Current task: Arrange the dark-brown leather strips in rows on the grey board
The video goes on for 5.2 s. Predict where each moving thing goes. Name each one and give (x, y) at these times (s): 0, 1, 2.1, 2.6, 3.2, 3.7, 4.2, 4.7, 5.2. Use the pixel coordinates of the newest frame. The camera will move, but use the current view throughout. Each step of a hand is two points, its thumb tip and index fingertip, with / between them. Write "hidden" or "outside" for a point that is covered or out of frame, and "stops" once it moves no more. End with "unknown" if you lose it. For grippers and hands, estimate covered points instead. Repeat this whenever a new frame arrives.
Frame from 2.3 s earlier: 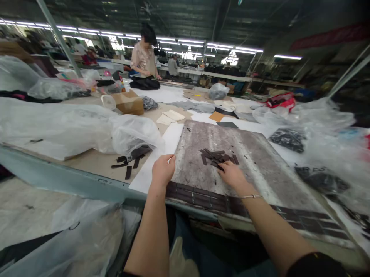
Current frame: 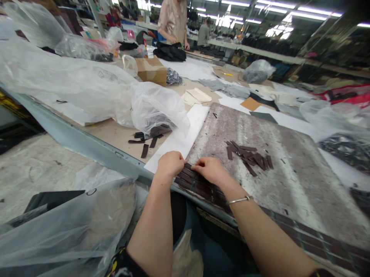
dark-brown leather strip: hidden hidden (232, 151) (225, 155) (213, 168) (201, 171) (200, 171) (200, 172) (204, 174)
left hand: (184, 161)/(182, 164) (187, 163)/(183, 160) (190, 166)/(188, 158) (195, 164)/(191, 154) (212, 166)/(207, 172) (194, 168)/(194, 169) (194, 169)/(193, 170) (193, 168)/(193, 169) (198, 170)/(195, 169)
right hand: (193, 167)/(196, 170) (192, 167)/(198, 168) (229, 153)/(233, 151) (228, 157)/(227, 158) (214, 171)/(210, 166) (208, 170)/(209, 176) (206, 172)/(205, 175) (206, 171)/(205, 174) (211, 175)/(214, 173)

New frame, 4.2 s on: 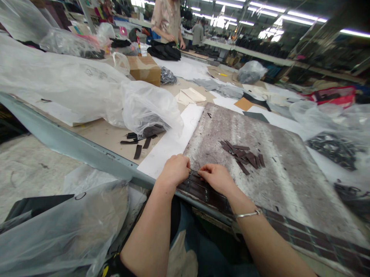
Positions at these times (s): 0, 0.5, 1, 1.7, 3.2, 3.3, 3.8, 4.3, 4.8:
dark-brown leather strip: (194, 172) (194, 172) (198, 174) (199, 175) hidden hidden hidden (204, 177) hidden
dark-brown leather strip: hidden hidden hidden hidden (240, 165) (238, 171) (227, 180) (224, 182) (216, 182)
left hand: (188, 169)/(187, 170) (187, 168)/(188, 170) (192, 170)/(189, 169) (192, 170)/(189, 169) (204, 177)/(203, 178) (204, 177)/(203, 178) (227, 177)/(219, 185) (208, 169)/(206, 172) (205, 177)/(205, 178)
right hand: (200, 172)/(199, 175) (200, 171)/(199, 174) (205, 175)/(208, 173) (207, 177)/(208, 179) (243, 172)/(242, 170) (244, 176)/(240, 175) (238, 187)/(233, 180) (231, 183)/(228, 187) (223, 182)/(221, 187)

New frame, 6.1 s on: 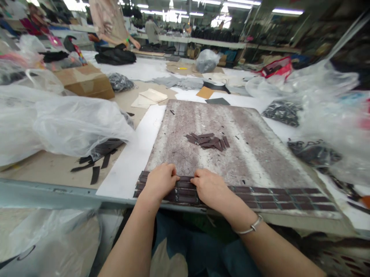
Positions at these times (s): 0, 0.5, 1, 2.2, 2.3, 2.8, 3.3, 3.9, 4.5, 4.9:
dark-brown leather strip: hidden hidden (211, 143) (199, 179) (198, 179) (198, 179) (205, 180) stops
dark-brown leather strip: hidden hidden hidden hidden hidden hidden hidden hidden (224, 148) (227, 175)
left hand: (177, 177)/(174, 177) (190, 177)/(190, 177) (189, 177)/(189, 178) (193, 177)/(191, 179) (192, 177)/(191, 179) (195, 176)/(191, 178) (196, 177)/(191, 178) (199, 177)/(206, 180) (200, 177)/(206, 180) (206, 180)/(214, 183)
right hand: (197, 183)/(193, 186) (217, 155)/(210, 146) (213, 146)/(209, 145) (209, 177)/(209, 182) (208, 177)/(208, 182) (206, 178)/(206, 180) (222, 175)/(216, 177) (224, 165)/(217, 165) (225, 150)/(221, 151) (234, 174)/(229, 177)

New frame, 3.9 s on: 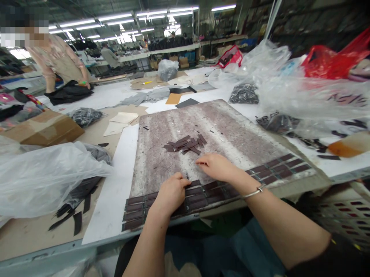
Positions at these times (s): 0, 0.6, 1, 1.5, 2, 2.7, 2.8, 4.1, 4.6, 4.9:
dark-brown leather strip: hidden (201, 148) (208, 174) (206, 179) (206, 180) (206, 180) (206, 180) hidden hidden hidden
dark-brown leather strip: hidden hidden hidden hidden hidden hidden hidden (214, 173) (222, 174) (222, 174)
left hand: (183, 185)/(191, 185) (183, 185)/(191, 185) (189, 186)/(198, 185) (189, 186)/(198, 185) (191, 187)/(202, 182) (195, 187)/(201, 184) (198, 189)/(201, 187) (211, 172)/(211, 174) (210, 180)/(215, 178) (212, 180)/(216, 180)
right hand: (202, 165)/(197, 166) (201, 149)/(199, 151) (212, 170)/(210, 174) (213, 175)/(212, 179) (212, 175)/(211, 179) (215, 178)/(215, 180) (213, 172)/(215, 175) (222, 174)/(217, 176) (226, 171)/(227, 174) (225, 171)/(226, 174)

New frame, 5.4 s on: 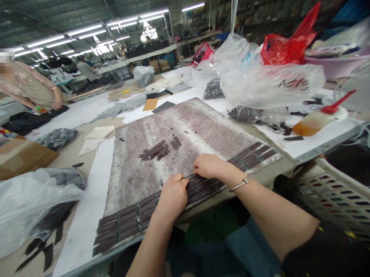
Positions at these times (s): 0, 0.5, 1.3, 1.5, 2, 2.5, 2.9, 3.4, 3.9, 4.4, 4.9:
dark-brown leather strip: hidden hidden hidden hidden (165, 149) (166, 139) (209, 158) (211, 165) stops
left hand: (184, 184)/(189, 182) (185, 185)/(192, 178) (188, 182)/(193, 180) (188, 183)/(193, 180) (167, 152)/(164, 154) (169, 146)/(168, 151) (208, 163)/(207, 171) (201, 171)/(206, 173) stops
right hand: (196, 172)/(198, 172) (202, 161)/(200, 162) (208, 172)/(206, 176) (205, 174)/(203, 178) (206, 168)/(201, 172) (214, 147)/(207, 141) (209, 152)/(206, 149) (214, 160)/(214, 162) (215, 161)/(215, 163) (216, 159)/(215, 160) (223, 164)/(220, 168)

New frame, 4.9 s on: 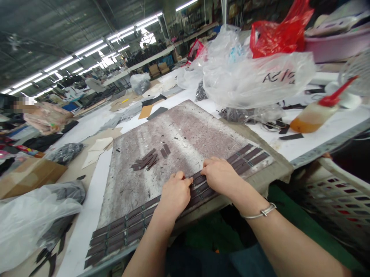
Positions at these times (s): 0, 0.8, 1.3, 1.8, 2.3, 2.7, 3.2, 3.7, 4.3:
dark-brown leather strip: (164, 153) (164, 150) (192, 152) (214, 163) (211, 164) stops
dark-brown leather strip: (166, 148) (166, 148) (166, 148) (166, 148) (166, 148) (166, 148) (166, 148) (166, 148) (174, 145)
left hand: (188, 183)/(195, 181) (168, 153)/(165, 155) (192, 158)/(188, 157) (204, 171)/(207, 170) (203, 173)/(207, 171) (202, 173)/(207, 168) (203, 176)/(209, 170) (207, 178)/(210, 173) (178, 148)/(174, 149)
right hand: (208, 173)/(206, 176) (213, 159)/(205, 160) (208, 153)/(207, 141) (222, 158)/(220, 159) (221, 161)/(217, 163) (221, 160)/(218, 161) (222, 160)/(218, 164) (220, 166)/(217, 173) (225, 152)/(215, 152)

